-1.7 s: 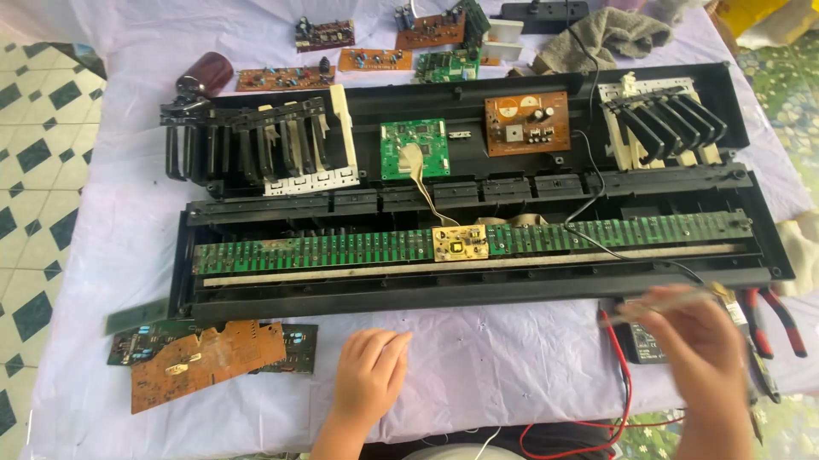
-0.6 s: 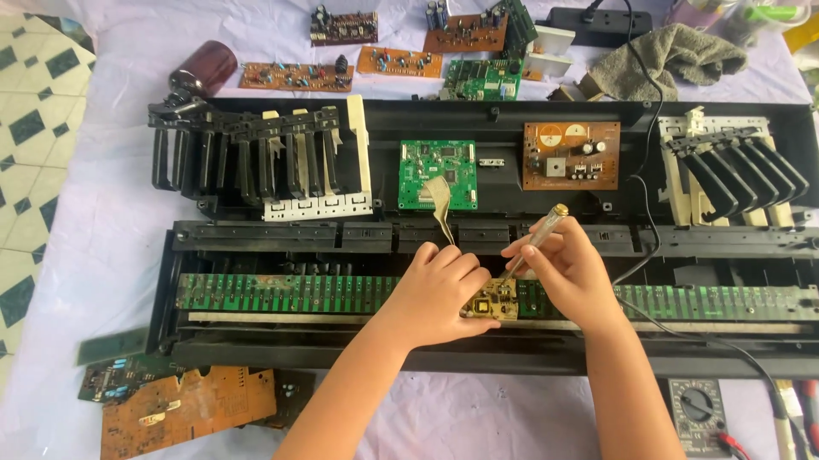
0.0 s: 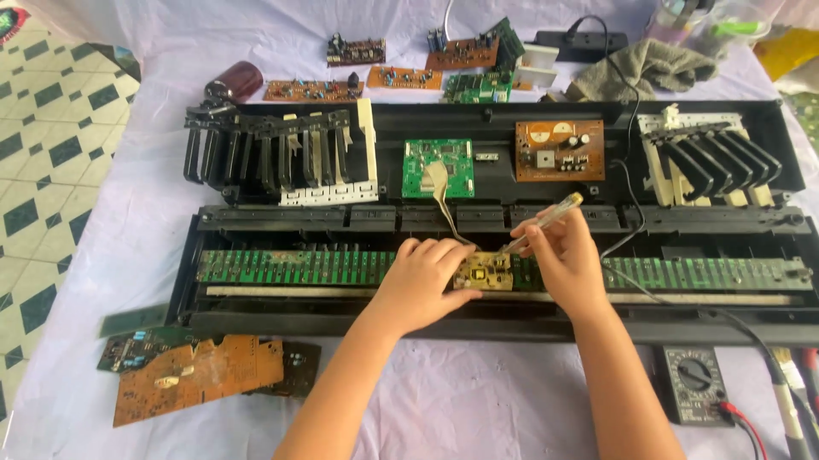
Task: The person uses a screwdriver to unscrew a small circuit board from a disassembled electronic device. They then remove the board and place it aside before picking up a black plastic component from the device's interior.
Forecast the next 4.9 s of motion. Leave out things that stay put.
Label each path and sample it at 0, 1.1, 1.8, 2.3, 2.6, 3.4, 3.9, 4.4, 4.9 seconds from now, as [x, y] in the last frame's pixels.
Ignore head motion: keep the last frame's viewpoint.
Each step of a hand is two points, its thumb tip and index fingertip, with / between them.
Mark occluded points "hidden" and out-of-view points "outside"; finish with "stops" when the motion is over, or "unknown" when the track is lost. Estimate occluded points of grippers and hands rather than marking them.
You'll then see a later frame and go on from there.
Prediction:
clear-handled tester screwdriver: [543, 222] [531, 264] [537, 261] [547, 266] stops
right hand: [532, 227]/[537, 218] [509, 257]/[530, 256] [514, 258]/[532, 253] [522, 256]/[541, 259] [519, 256]/[539, 265] [516, 258]/[537, 264] [515, 255]/[535, 262] [516, 253]/[535, 258] [514, 255]/[533, 256]

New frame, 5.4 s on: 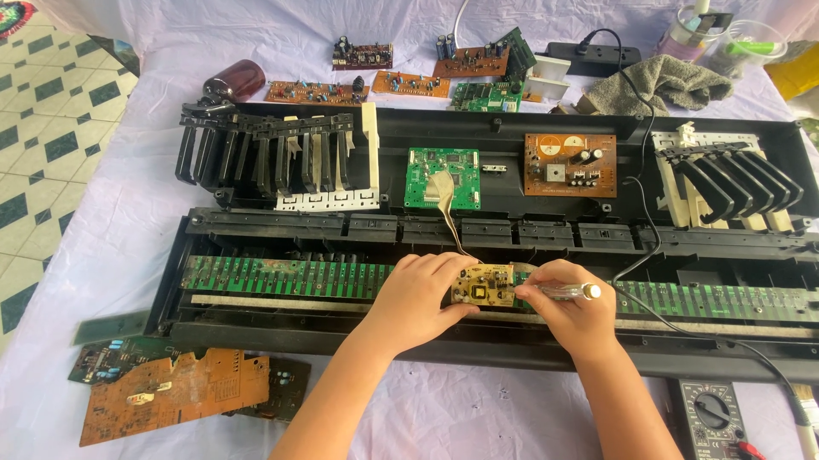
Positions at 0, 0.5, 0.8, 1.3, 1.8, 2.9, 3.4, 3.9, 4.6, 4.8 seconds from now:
right hand: [515, 282]/[536, 276] [521, 277]/[538, 275] [521, 277]/[538, 276] [518, 280]/[534, 274] [513, 282]/[527, 279] [512, 281]/[520, 280] [529, 275]/[534, 269] [521, 280]/[524, 273] [529, 274]/[531, 269] [540, 271]/[543, 271]

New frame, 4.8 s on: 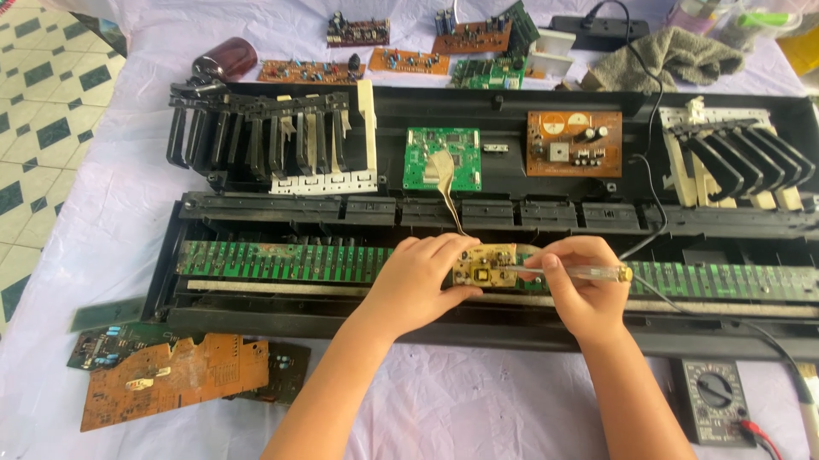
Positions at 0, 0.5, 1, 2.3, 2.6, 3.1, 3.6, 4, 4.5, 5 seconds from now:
clear-handled tester screwdriver: [576, 272] [539, 318] [538, 305] [513, 349] [547, 321] [546, 306] [551, 305] [583, 295] [567, 299] [561, 297]
left hand: [473, 295]/[480, 242] [474, 296]/[474, 244] [471, 293]/[462, 245] [478, 288]/[472, 263] [476, 288]/[472, 260] [474, 287]/[473, 262] [473, 287]/[473, 260] [469, 286]/[476, 256] stops
right hand: [543, 252]/[546, 251] [505, 298]/[511, 294] [506, 285]/[508, 279] [486, 320]/[495, 331] [520, 307]/[524, 305] [520, 287]/[522, 292] [526, 285]/[527, 292] [570, 276]/[563, 278] [541, 280]/[542, 286] [536, 279]/[537, 285]

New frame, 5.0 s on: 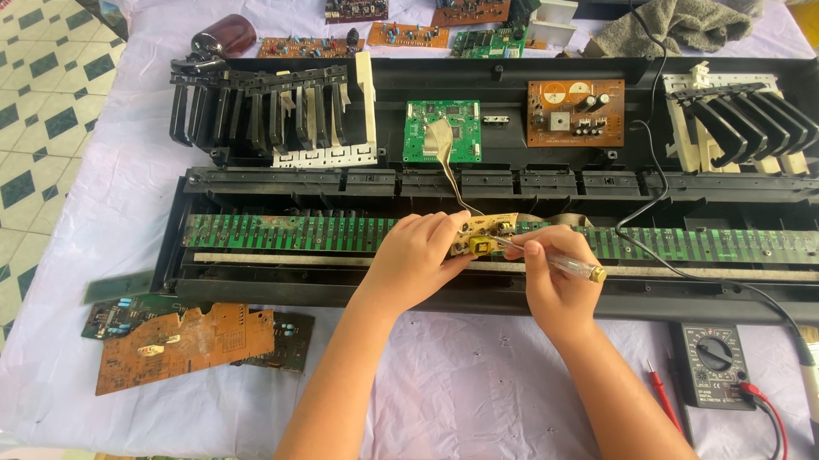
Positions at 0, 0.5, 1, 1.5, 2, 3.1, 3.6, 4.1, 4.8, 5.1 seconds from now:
clear-handled tester screwdriver: [555, 258] [553, 262] [558, 265] [568, 270] [590, 245] [564, 243] [566, 245] stops
right hand: [531, 241]/[533, 248] [530, 248]/[532, 246] [538, 245]/[540, 245] [549, 249]/[547, 250] [582, 226]/[578, 222] [547, 225]/[552, 219] [552, 228]/[552, 219] [552, 226]/[551, 220] [552, 226]/[549, 217] [556, 231]/[559, 219]

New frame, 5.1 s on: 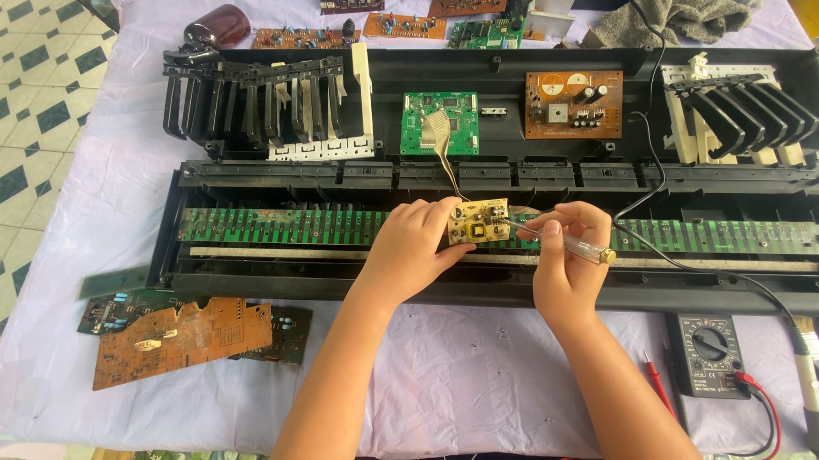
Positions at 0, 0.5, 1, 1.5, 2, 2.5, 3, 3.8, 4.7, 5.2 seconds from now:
clear-handled tester screwdriver: [564, 241] [561, 246] [561, 246] [559, 247] [557, 250] [551, 244] [547, 257] [543, 263] [564, 254] [557, 255]
right hand: [555, 223]/[557, 210] [545, 222]/[546, 216] [545, 221]/[544, 217] [543, 222]/[541, 218] [539, 225]/[534, 225] [528, 220]/[516, 232] [518, 231]/[505, 248] [520, 243]/[499, 256] [567, 234]/[523, 245] [546, 232]/[518, 247]

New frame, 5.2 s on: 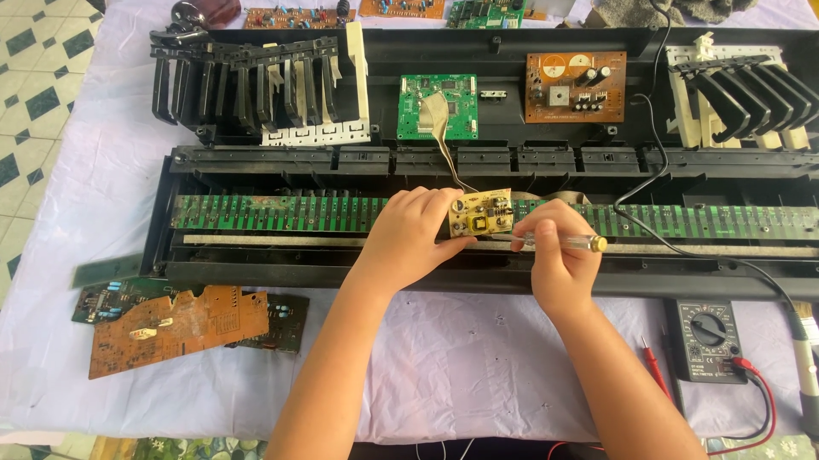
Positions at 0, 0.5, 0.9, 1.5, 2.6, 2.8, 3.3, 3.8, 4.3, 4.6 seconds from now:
clear-handled tester screwdriver: [557, 241] [547, 240] [556, 236] [552, 233] [565, 229] [555, 238] [555, 228] [525, 257] [506, 275] [520, 260]
left hand: [465, 243]/[461, 197] [466, 242]/[460, 197] [465, 241]/[460, 198] [465, 238]/[460, 196] [461, 234]/[460, 190] [460, 231]/[463, 189] [460, 227]/[462, 189] stops
right hand: [546, 218]/[517, 233] [526, 212]/[512, 236] [545, 206]/[521, 231] [538, 206]/[516, 233] [559, 206]/[527, 224] [544, 218]/[516, 229] [551, 209]/[519, 222] [500, 237]/[488, 243] [480, 256]/[477, 261] [495, 241]/[484, 246]

